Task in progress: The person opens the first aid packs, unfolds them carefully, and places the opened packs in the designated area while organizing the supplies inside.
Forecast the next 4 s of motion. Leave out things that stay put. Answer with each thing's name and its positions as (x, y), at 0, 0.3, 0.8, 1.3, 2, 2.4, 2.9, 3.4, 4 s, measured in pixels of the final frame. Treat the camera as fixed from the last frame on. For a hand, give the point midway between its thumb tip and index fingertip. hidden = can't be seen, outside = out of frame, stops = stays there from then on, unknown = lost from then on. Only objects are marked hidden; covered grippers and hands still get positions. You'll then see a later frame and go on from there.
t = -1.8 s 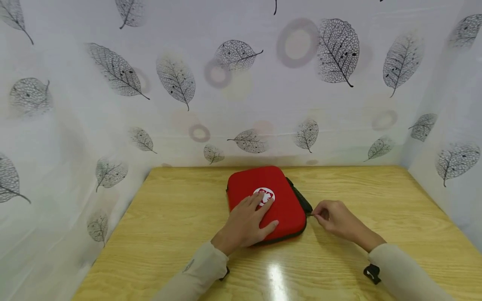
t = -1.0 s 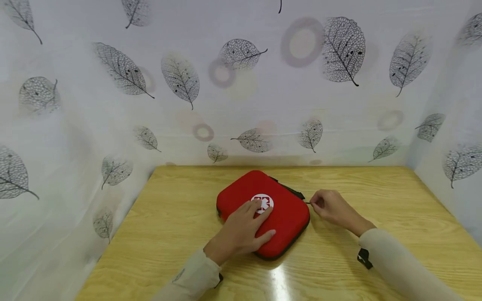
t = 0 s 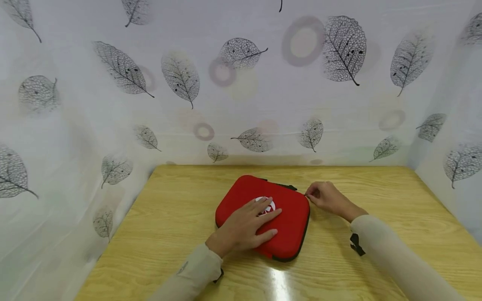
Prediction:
red first aid case: (263, 216) (263, 216) (263, 215) (263, 216) (264, 213) (264, 210) (266, 206) (267, 204) (267, 202)
left hand: (278, 222) (277, 221) (277, 221) (277, 221) (280, 216) (282, 212) (283, 207) (285, 203) (284, 201)
right hand: (308, 197) (309, 199) (314, 204) (318, 211) (318, 218) (317, 217) (318, 216) (319, 217) (320, 219)

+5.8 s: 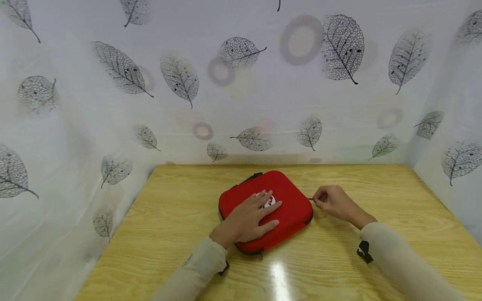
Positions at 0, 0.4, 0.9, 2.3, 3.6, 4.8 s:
right hand: (314, 202) (317, 205) (320, 212) (313, 198) (311, 197) (314, 200)

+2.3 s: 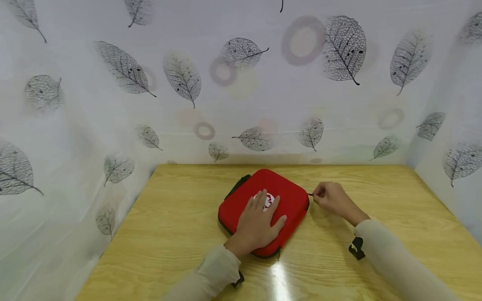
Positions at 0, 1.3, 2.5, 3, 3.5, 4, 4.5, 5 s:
red first aid case: (264, 211) (265, 214) (268, 214) (270, 213) (271, 212) (276, 211) (281, 208) (281, 207)
left hand: (282, 208) (275, 217) (280, 216) (284, 214) (287, 211) (291, 209) (294, 204) (276, 203)

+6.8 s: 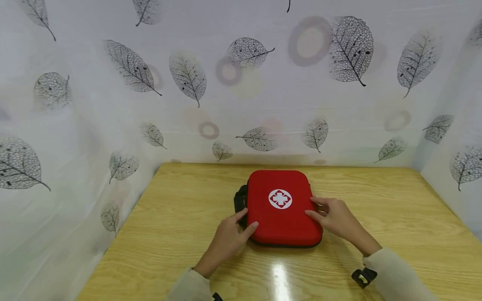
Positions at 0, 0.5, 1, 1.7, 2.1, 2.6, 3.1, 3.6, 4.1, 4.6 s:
left hand: (253, 216) (255, 211) (257, 210) (264, 203) (270, 197) (280, 197) (291, 194) (300, 194) (309, 194) (309, 197)
right hand: (309, 207) (310, 207) (311, 207) (311, 209) (312, 210) (315, 212) (321, 198) (310, 187) (304, 188) (310, 190)

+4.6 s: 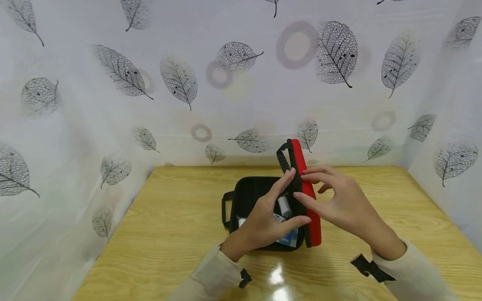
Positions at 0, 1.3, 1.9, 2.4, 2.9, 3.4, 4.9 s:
red first aid case: (279, 205) (291, 203) (287, 202) (281, 205) stops
left hand: (298, 196) (232, 218) (222, 212) (213, 210) (213, 211) (212, 208) (215, 205)
right hand: (299, 189) (346, 189) (351, 197) (359, 213) (358, 230) (348, 214) (270, 206)

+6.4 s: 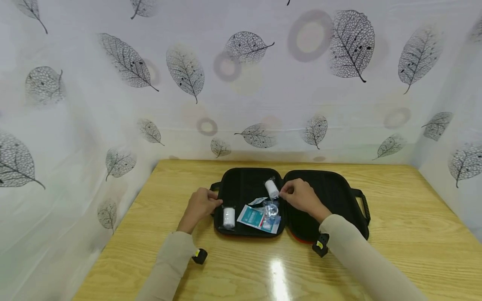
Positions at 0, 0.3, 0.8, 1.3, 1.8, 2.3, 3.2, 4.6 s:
white wrapped bandage roll: (272, 189) (274, 186) (287, 179) (313, 176) (329, 178) (335, 183) (333, 184) (327, 185)
right hand: (281, 196) (281, 192) (296, 185) (321, 183) (338, 186) (343, 191) (337, 185) (330, 188)

